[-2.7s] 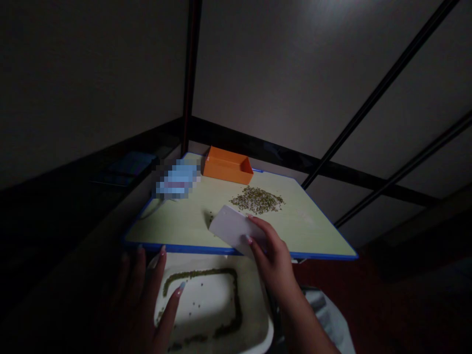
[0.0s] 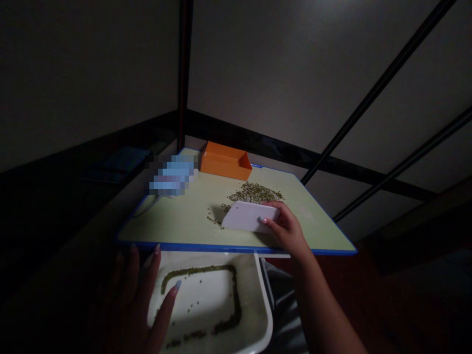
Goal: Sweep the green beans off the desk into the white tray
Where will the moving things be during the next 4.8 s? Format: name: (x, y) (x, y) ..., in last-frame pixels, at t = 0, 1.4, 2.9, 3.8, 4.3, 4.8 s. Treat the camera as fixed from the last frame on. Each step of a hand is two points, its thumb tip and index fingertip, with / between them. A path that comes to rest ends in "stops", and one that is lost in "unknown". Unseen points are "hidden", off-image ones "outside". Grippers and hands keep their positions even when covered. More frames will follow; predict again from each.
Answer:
white plastic scraper: (249, 217) (247, 226) (254, 215) (252, 221) (249, 224) (245, 231)
right hand: (263, 218)/(262, 208) (262, 229)/(262, 217) (266, 220)/(266, 208) (265, 223)/(265, 213) (261, 226)/(261, 215) (259, 232)/(259, 220)

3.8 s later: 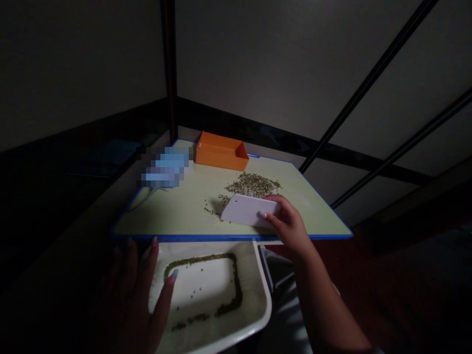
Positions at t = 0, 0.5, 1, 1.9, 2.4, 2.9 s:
white plastic scraper: (249, 210) (246, 213) (242, 220) (250, 222) (189, 247) (200, 236)
left hand: (168, 282)/(156, 244) (168, 282)/(157, 246) (169, 280)/(156, 244) (166, 283)/(156, 247) (158, 287)/(156, 253) unknown
right hand: (262, 212)/(261, 203) (258, 215)/(258, 204) (256, 221)/(255, 210) (262, 238)/(261, 219) (197, 278)/(182, 257) (206, 263)/(192, 247)

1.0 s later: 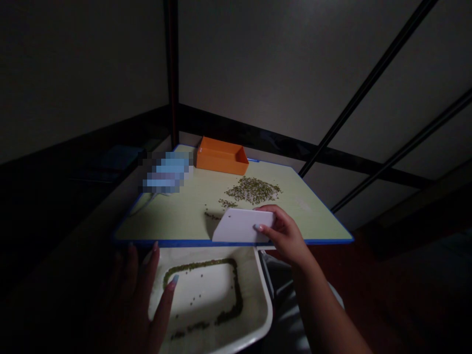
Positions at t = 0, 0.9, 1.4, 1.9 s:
white plastic scraper: (243, 225) (250, 227) (190, 253) (201, 241)
left hand: (169, 286)/(157, 249) (166, 290)/(156, 252) (158, 294)/(156, 258) unknown
right hand: (256, 226)/(256, 214) (263, 243)/(261, 224) (198, 284)/(183, 263) (206, 269)/(193, 252)

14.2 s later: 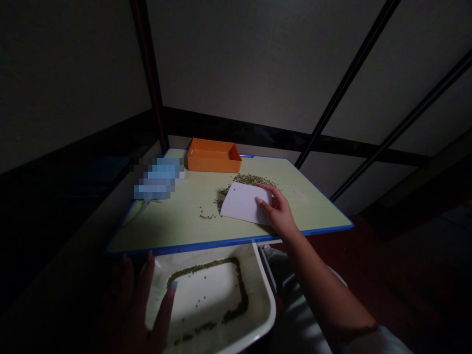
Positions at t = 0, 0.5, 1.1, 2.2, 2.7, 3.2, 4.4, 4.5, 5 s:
white plastic scraper: (246, 204) (245, 204) (245, 204) (237, 215) (229, 233) (242, 216) (237, 217) (237, 218) (232, 228)
right hand: (256, 199)/(257, 187) (255, 200)/(256, 188) (255, 200)/(255, 187) (250, 210)/(251, 197) (255, 248)/(243, 231) (255, 224)/(252, 205) (253, 223)/(251, 206) (252, 223)/(250, 207) (251, 227)/(248, 213)

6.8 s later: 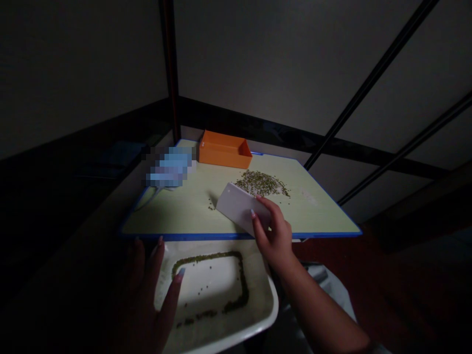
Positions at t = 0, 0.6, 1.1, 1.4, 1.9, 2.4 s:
right hand: (256, 217)/(254, 199) (256, 209)/(256, 194) (253, 204)/(255, 189) (250, 204)/(251, 188) (250, 204)/(251, 189) (252, 206)/(253, 192)

